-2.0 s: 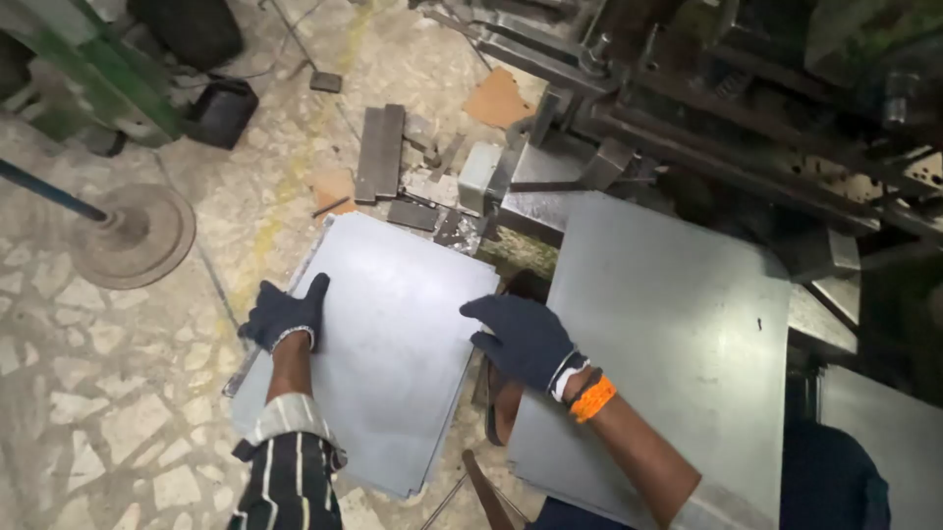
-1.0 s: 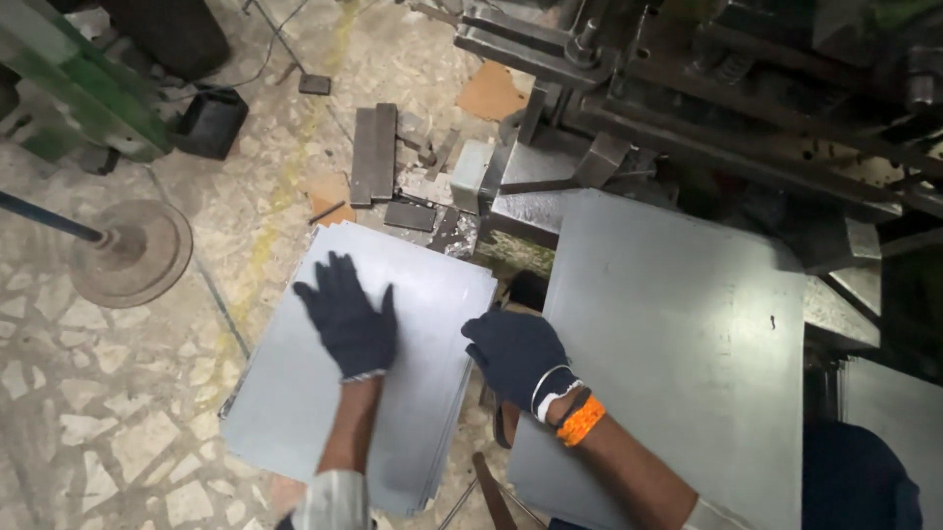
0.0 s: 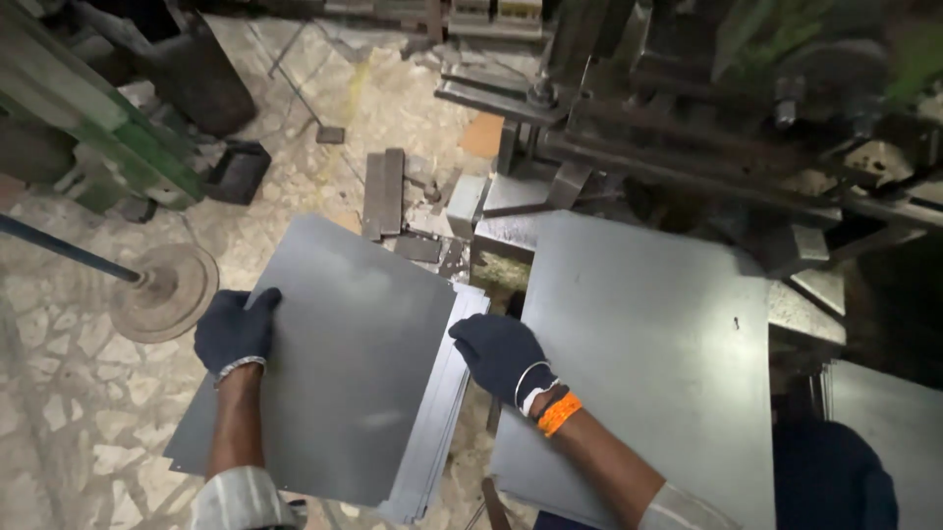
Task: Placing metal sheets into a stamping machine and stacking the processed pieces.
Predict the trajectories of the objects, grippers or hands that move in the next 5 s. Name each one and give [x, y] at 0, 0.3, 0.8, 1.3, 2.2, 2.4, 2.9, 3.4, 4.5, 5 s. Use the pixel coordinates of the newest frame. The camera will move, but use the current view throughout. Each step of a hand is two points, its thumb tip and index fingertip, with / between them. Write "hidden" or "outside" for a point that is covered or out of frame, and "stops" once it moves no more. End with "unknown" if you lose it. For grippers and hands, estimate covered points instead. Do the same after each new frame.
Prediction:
grey metal sheet: [327, 358] [323, 324] [619, 339] [685, 252] [681, 232] [669, 237] [669, 243] [660, 386] [648, 375] [660, 390]
left hand: [277, 295]/[249, 307] [190, 266]/[186, 285] [511, 340]/[505, 318] [594, 229]/[572, 206] [608, 178]/[569, 168] [613, 186]/[571, 177] [601, 188]/[561, 176] [590, 331]/[538, 314] [608, 332]/[553, 258] [622, 336]/[580, 267]
right hand: [456, 345]/[457, 335] [477, 338]/[501, 290] [759, 385]/[760, 351] [809, 268]/[811, 251] [802, 228]/[808, 215] [790, 234]/[797, 222] [801, 233]/[819, 213] [772, 359]/[793, 334] [727, 341]/[761, 328] [760, 377]/[770, 370]

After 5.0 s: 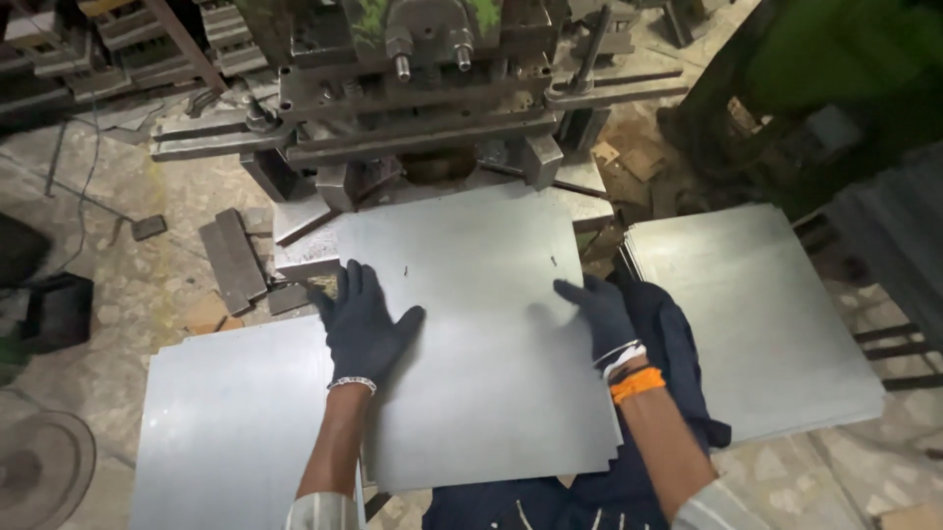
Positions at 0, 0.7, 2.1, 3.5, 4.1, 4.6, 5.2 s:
grey metal sheet: [479, 339] [484, 338] [482, 343] [494, 334] [497, 344] [514, 333] [815, 299]
bunch of punched metal sheets: hidden hidden hidden [496, 340] [499, 349] [512, 337] [794, 303]
left hand: [424, 311]/[369, 269] [422, 314]/[381, 270] [414, 316]/[398, 272] [426, 303]/[408, 266] [429, 292]/[417, 259] [449, 260]/[421, 246] [687, 201]/[660, 234]
right hand: [545, 288]/[559, 278] [546, 276]/[567, 265] [547, 271]/[569, 268] [553, 239]/[573, 237] [571, 261]/[588, 273] [581, 238]/[621, 223] [912, 154]/[905, 176]

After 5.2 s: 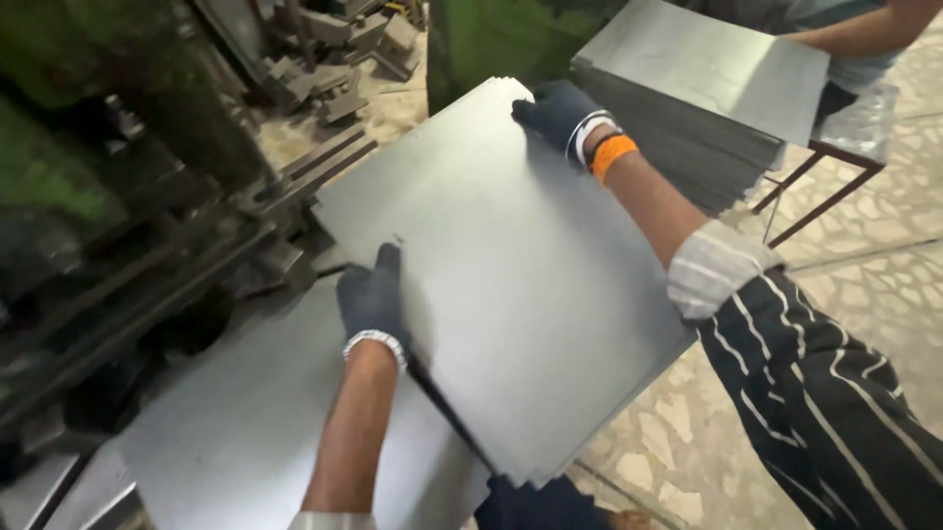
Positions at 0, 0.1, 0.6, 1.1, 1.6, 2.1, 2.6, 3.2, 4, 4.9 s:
grey metal sheet: [501, 272] [532, 257] [543, 255] [548, 245] [553, 260] [555, 274] [555, 274] [555, 274] hidden hidden
bunch of punched metal sheets: [501, 280] [532, 261] [542, 261] [548, 248] [552, 264] [555, 277] [555, 277] [555, 277] hidden hidden
bunch of punched metal sheets: [273, 434] [273, 434] [273, 434] [273, 434] [273, 434] [312, 443] [366, 439] [380, 447] [577, 282] [556, 286]
left hand: [388, 249]/[394, 284] [423, 235]/[417, 259] [526, 310]/[494, 337] [552, 276]/[517, 305] [536, 282]/[510, 312] [380, 288]/[351, 277] [243, 505]/[206, 507] outside [549, 299]/[517, 315] [560, 298]/[494, 305]
right hand: [519, 110]/[534, 122] [546, 102]/[559, 113] [556, 215]/[592, 183] [550, 218]/[585, 197] [547, 225]/[571, 191] [385, 310]/[393, 288] [376, 355]/[381, 326] [394, 368]/[386, 352] [613, 175]/[623, 172] [596, 211]/[612, 204]

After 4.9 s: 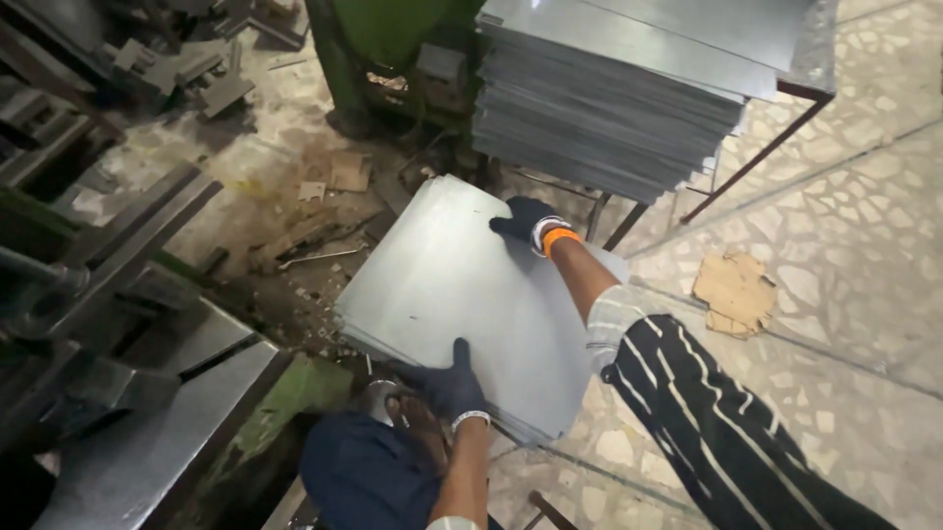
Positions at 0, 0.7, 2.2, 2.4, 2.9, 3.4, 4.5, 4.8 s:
bunch of punched metal sheets: [469, 302] [478, 304] [461, 272] stops
left hand: [459, 340]/[388, 360] [463, 337]/[408, 361] outside outside outside outside outside outside
right hand: [489, 223]/[508, 208] [497, 227]/[518, 215] outside outside outside outside [85, 412]/[95, 382] [46, 422]/[57, 393]

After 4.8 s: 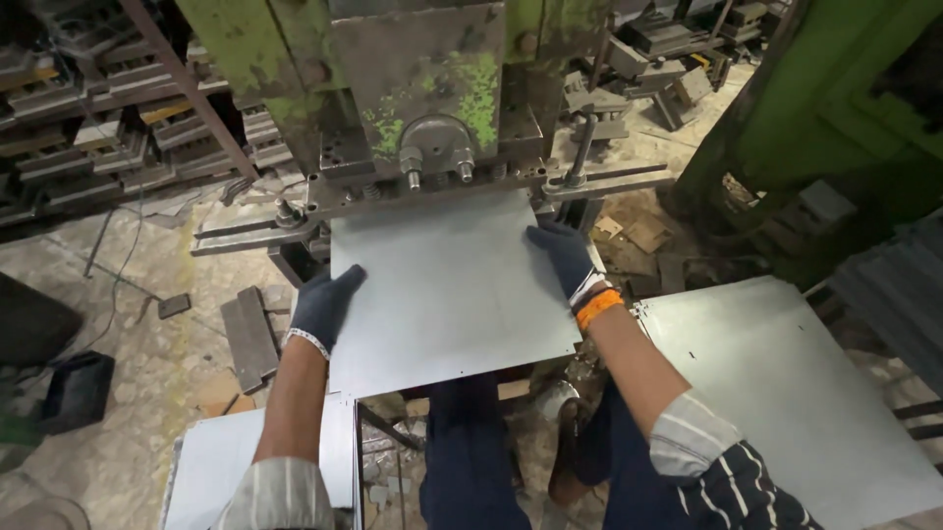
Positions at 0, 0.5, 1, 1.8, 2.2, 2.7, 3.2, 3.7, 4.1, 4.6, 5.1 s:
grey metal sheet: [446, 287] [451, 285] [443, 281] [447, 288] [452, 357] [454, 405] stops
grey metal sheet: [236, 474] [236, 474] [236, 474] [236, 474] [236, 474] [236, 474] [236, 474] outside outside outside outside
left hand: [364, 272]/[349, 274] [369, 271]/[358, 275] [366, 266]/[351, 279] [372, 265]/[355, 276] [382, 368]/[366, 378] [375, 403]/[375, 402] [301, 410]/[311, 404] [204, 512]/outside outside [209, 500]/[139, 521] [110, 519]/outside
right hand: [522, 232]/[531, 221] [533, 227]/[541, 217] [527, 231]/[532, 225] [522, 230]/[528, 221] [515, 328]/[549, 323] [535, 364]/[529, 352] [421, 391]/[414, 363] [317, 525]/[306, 502] [308, 523]/[302, 502] [305, 515]/[299, 503] [299, 497]/[294, 447]

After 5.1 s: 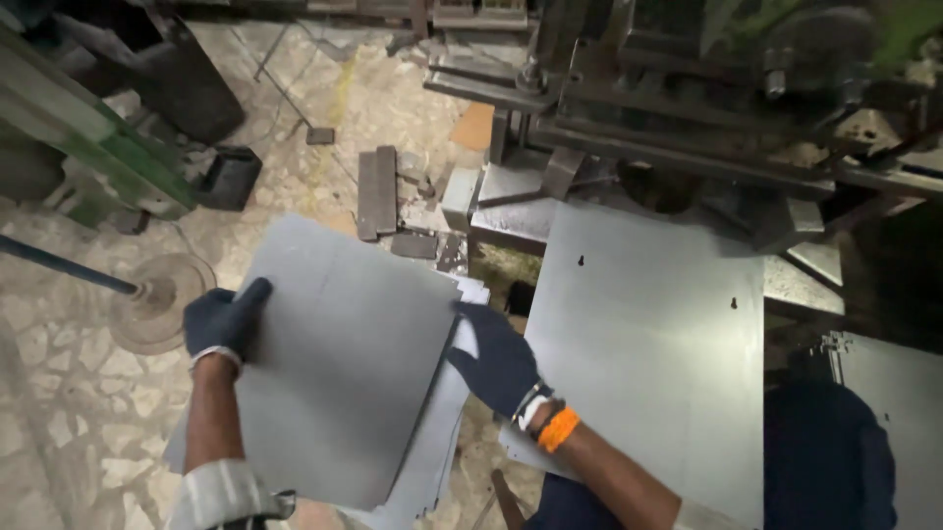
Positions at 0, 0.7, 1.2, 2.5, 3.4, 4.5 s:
grey metal sheet: [332, 361] [686, 328] [717, 249] [720, 210] [728, 210] [683, 372]
left hand: [269, 289]/[246, 321] [525, 260]/[528, 233] [570, 226]/[560, 208] [609, 160]/[579, 161] [610, 160]/[574, 161] [549, 300]/[533, 261]
right hand: [449, 352]/[454, 304] [817, 367]/[801, 328] [823, 261]/[835, 243] [811, 195]/[823, 182] [811, 191]/[820, 183] [755, 361]/[782, 337]

